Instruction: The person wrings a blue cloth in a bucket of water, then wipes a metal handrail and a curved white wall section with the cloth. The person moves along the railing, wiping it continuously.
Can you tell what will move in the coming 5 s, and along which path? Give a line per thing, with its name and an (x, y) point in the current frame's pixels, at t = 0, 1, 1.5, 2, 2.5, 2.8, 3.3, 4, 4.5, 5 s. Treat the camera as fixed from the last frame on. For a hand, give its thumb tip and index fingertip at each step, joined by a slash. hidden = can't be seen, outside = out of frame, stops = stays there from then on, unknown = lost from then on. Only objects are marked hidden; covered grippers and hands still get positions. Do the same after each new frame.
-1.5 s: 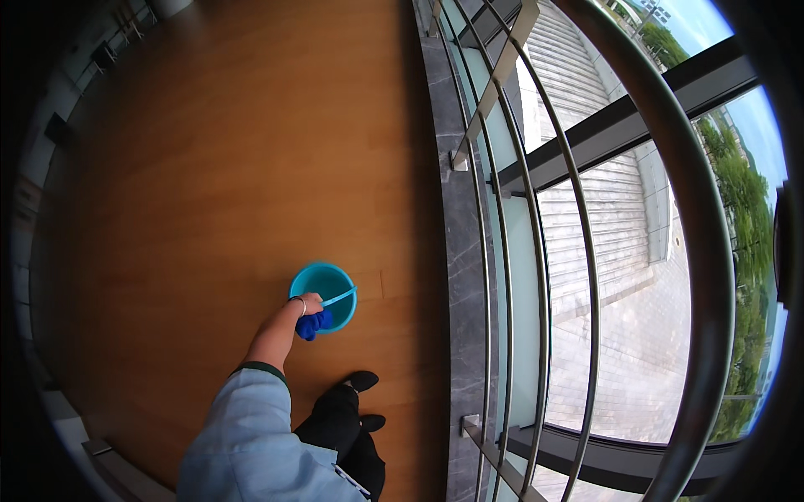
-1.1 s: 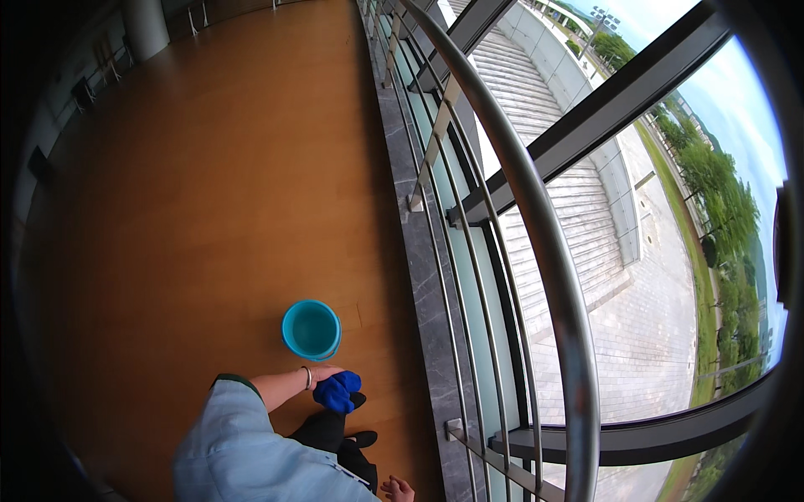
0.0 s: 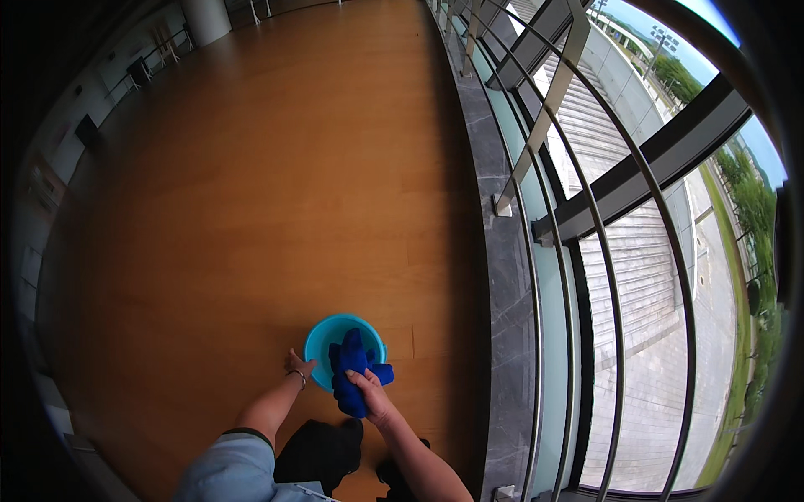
blue cloth: (354, 373) (371, 353) (376, 349) (379, 350) (393, 355) (407, 356) (399, 356) (390, 362) (406, 360) (406, 356)
left hand: (315, 361)/(291, 348) (337, 344)/(328, 325) (354, 340)/(382, 342) (367, 338)/(381, 336) (390, 346)/(393, 343) (400, 349)/(394, 343) (383, 338)/(400, 345) (410, 349)/(416, 351) (400, 346)/(398, 341) (407, 355)/(404, 351)
right hand: (349, 373)/(343, 370) (375, 342)/(378, 336) (372, 343)/(374, 331) (370, 342)/(381, 342) (395, 352)/(401, 351) (412, 357)/(420, 357) (398, 343)/(397, 344) (388, 343)/(390, 352) (416, 345)/(415, 349) (413, 346)/(411, 341)

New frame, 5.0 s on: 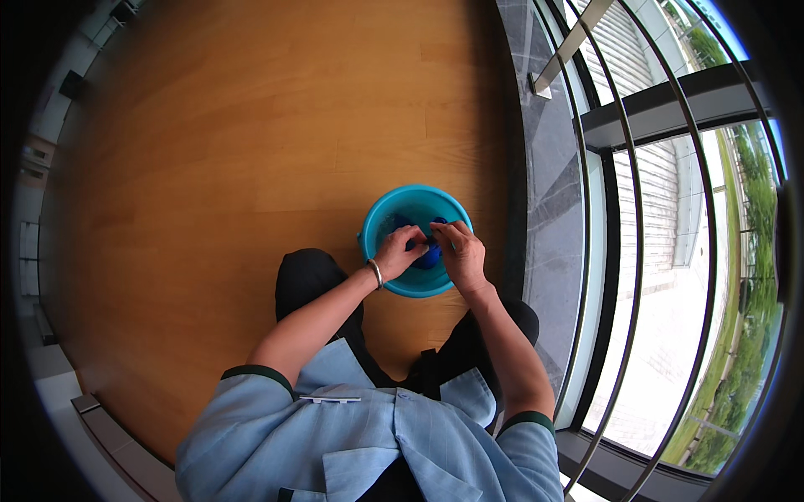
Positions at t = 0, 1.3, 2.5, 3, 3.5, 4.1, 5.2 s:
left hand: (424, 248)/(421, 242) (415, 244)/(409, 240) (413, 254)/(407, 242) (416, 267)/(412, 250) (407, 255)/(406, 241) (399, 251)/(395, 242) (408, 253)/(412, 224)
right hand: (438, 233)/(435, 226) (431, 249)/(436, 246) (419, 263)/(424, 256) (436, 262)/(430, 253) (434, 252)/(431, 242) (439, 248)/(434, 234) (425, 242)/(426, 238)

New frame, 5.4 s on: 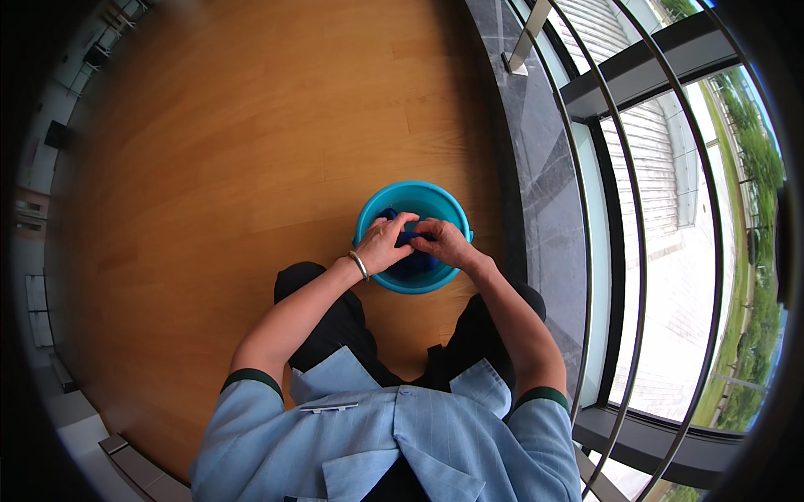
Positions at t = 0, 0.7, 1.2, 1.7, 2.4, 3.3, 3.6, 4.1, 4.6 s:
blue cloth: (410, 247) (398, 250) (398, 250) (392, 251) (400, 242) (409, 237) (411, 244) (428, 206) (423, 244)
left hand: (411, 250)/(416, 220) (398, 240)/(403, 235) (403, 242)/(394, 236) (383, 244)/(379, 250) (389, 231)/(382, 227) (399, 243)/(388, 226) (407, 263)/(400, 232) (423, 251)/(420, 242) (409, 251)/(405, 233)
right hand: (414, 245)/(414, 239) (411, 257)/(409, 241) (400, 240)/(403, 235) (423, 254)/(418, 244) (412, 232)/(408, 218) (406, 255)/(407, 248) (411, 242)/(413, 227) (421, 224)/(404, 205) (431, 233)/(436, 224)

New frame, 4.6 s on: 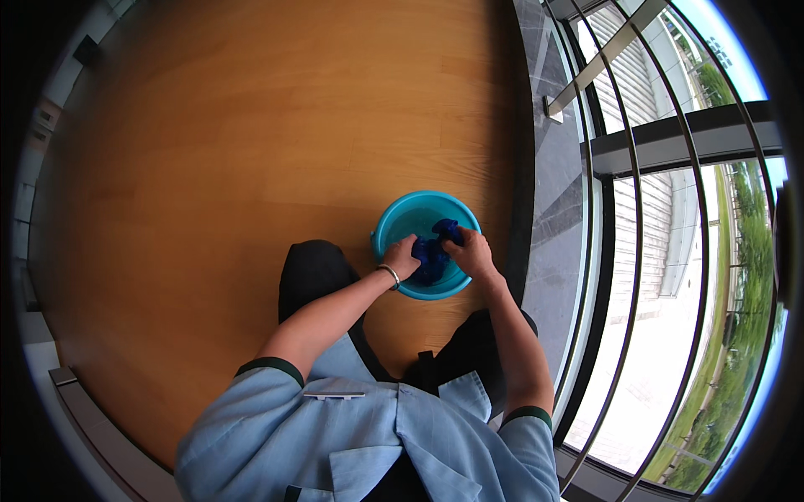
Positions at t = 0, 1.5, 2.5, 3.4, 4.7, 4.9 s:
blue cloth: (433, 254) (423, 253) (431, 246) (436, 255) (447, 254) (450, 252)
left hand: (417, 257)/(416, 239) (409, 237)/(432, 242) (413, 230)/(440, 239) (440, 264)/(425, 248) (440, 244)/(437, 239) (455, 256)/(453, 251)
right hand: (446, 244)/(452, 238) (435, 266)/(428, 245) (465, 218)/(438, 221) (437, 219)/(439, 218) (464, 242)/(455, 245) (450, 233)/(440, 238)

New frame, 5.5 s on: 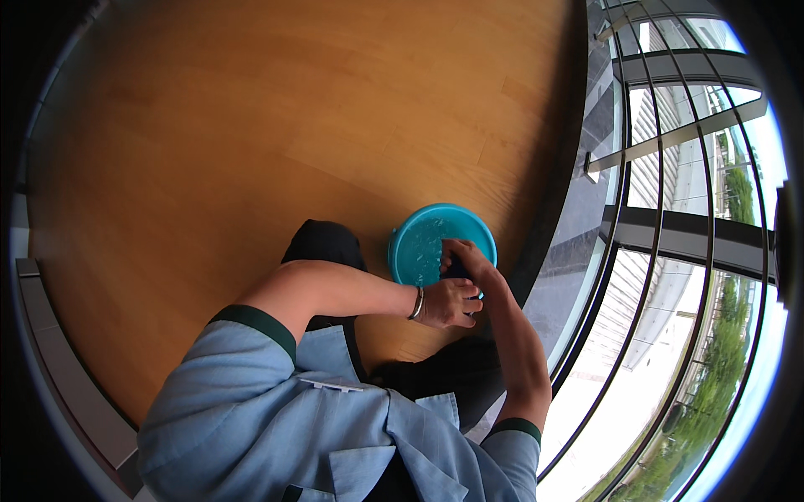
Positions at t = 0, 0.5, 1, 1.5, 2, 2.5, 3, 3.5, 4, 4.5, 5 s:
blue cloth: (459, 272) (441, 269) (429, 269) (428, 264) (449, 255) (446, 247) (480, 272) (583, 263) (718, 256) hidden hidden
left hand: (460, 319)/(462, 319) (455, 312)/(453, 308) (465, 300)/(464, 300) (450, 307)/(450, 306) (432, 249)/(438, 227) (441, 203)/(453, 211) (475, 238)/(488, 259) (535, 271)/(539, 272) (711, 153)/(714, 201) unknown
right hand: (443, 240)/(448, 254) (426, 234)/(429, 250) (419, 234)/(415, 243) (417, 230)/(417, 240) (469, 262)/(472, 254) (474, 264)/(476, 259) (529, 227)/(517, 235) (648, 241)/(634, 231) (739, 330)/(726, 286) unknown

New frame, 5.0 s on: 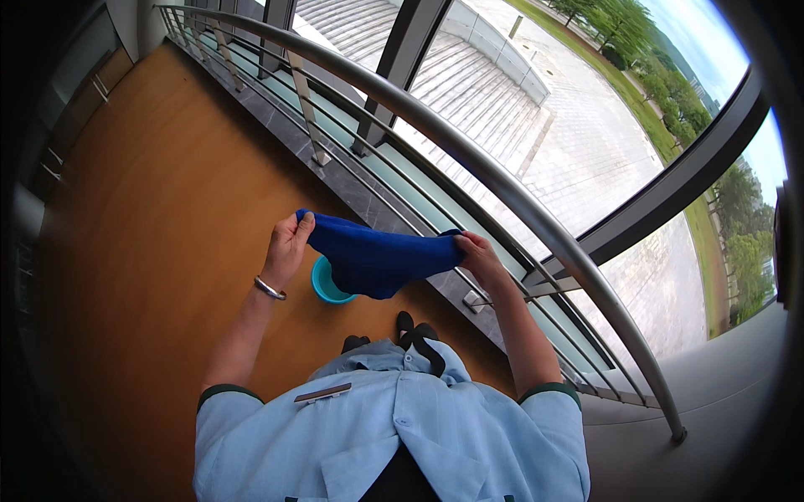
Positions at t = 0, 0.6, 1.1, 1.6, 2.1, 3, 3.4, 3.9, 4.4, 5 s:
blue cloth: (379, 256) (507, 304) (618, 407) (654, 368) (659, 386) (676, 420) (672, 419) (674, 401) (659, 358) (618, 294)
left hand: (311, 215)/(312, 234) (443, 224)/(447, 222) (614, 326)/(612, 319) (686, 312)/(692, 294) (634, 378)/(668, 371) (667, 425)/(682, 409) (675, 412)/(682, 404) (667, 393)/(685, 379) (647, 350)/(674, 332) (591, 268)/(624, 238)
right hand: (458, 236)/(452, 237) (598, 332)/(592, 328) (651, 431)/(644, 433) (692, 383)/(700, 384) (670, 391)/(670, 384) (688, 420)/(685, 415) (673, 424)/(688, 411) (671, 405)/(687, 392) (656, 369)/(673, 349) (622, 305)/(640, 282)

